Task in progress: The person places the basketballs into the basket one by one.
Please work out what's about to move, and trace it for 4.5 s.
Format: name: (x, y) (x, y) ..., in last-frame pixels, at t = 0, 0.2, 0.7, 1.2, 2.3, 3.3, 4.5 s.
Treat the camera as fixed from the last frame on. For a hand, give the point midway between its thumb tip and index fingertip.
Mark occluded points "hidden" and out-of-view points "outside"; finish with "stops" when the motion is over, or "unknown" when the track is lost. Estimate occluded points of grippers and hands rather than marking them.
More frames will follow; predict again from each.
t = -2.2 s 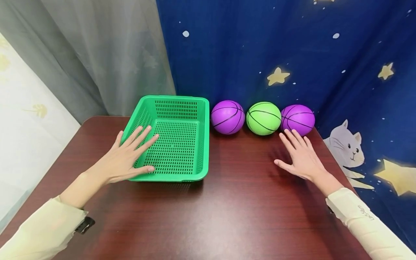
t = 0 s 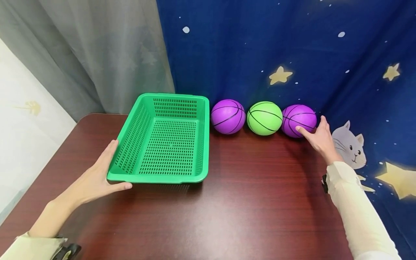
purple basketball: (299, 121) (300, 121) (303, 122) (302, 122) (295, 96) (197, 121) (177, 148)
right hand: (309, 120) (305, 119) (306, 121) (304, 121) (303, 96) (203, 120) (179, 146)

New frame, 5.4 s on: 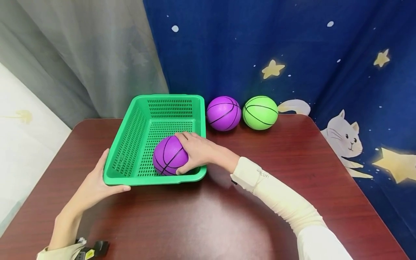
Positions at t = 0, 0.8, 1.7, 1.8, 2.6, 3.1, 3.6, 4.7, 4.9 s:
green basketball: (260, 113) (260, 113) (260, 113) (260, 113) (261, 113) (258, 114) (261, 114) (271, 95) (263, 85)
right hand: (171, 153) (198, 116) (269, 103) (268, 104) (262, 109) (257, 110) (261, 110) (275, 91) (268, 81)

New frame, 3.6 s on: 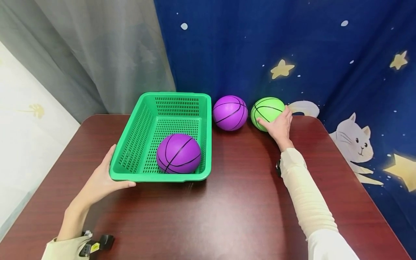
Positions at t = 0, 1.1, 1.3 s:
green basketball: (268, 114) (280, 96) (272, 85)
right hand: (269, 111) (284, 91) (277, 81)

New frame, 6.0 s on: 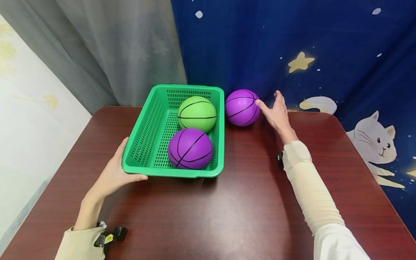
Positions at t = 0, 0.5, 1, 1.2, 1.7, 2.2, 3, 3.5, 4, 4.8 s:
purple basketball: (242, 108) (242, 108) (243, 107) (243, 108) (243, 107) (243, 107) (243, 107) (247, 100) (247, 92) (224, 84)
right hand: (264, 95) (256, 102) (250, 105) (248, 105) (245, 105) (246, 105) (246, 104) (251, 96) (252, 87) (229, 80)

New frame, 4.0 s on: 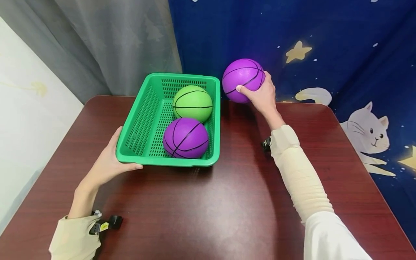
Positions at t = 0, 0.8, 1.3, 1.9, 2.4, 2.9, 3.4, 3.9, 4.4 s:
purple basketball: (244, 81) (220, 72) (189, 79) (166, 89) (157, 95) (151, 101) (149, 105) stops
right hand: (248, 76) (225, 68) (194, 75) (169, 84) (156, 89) (147, 96) (139, 96) (189, 79) (252, 97)

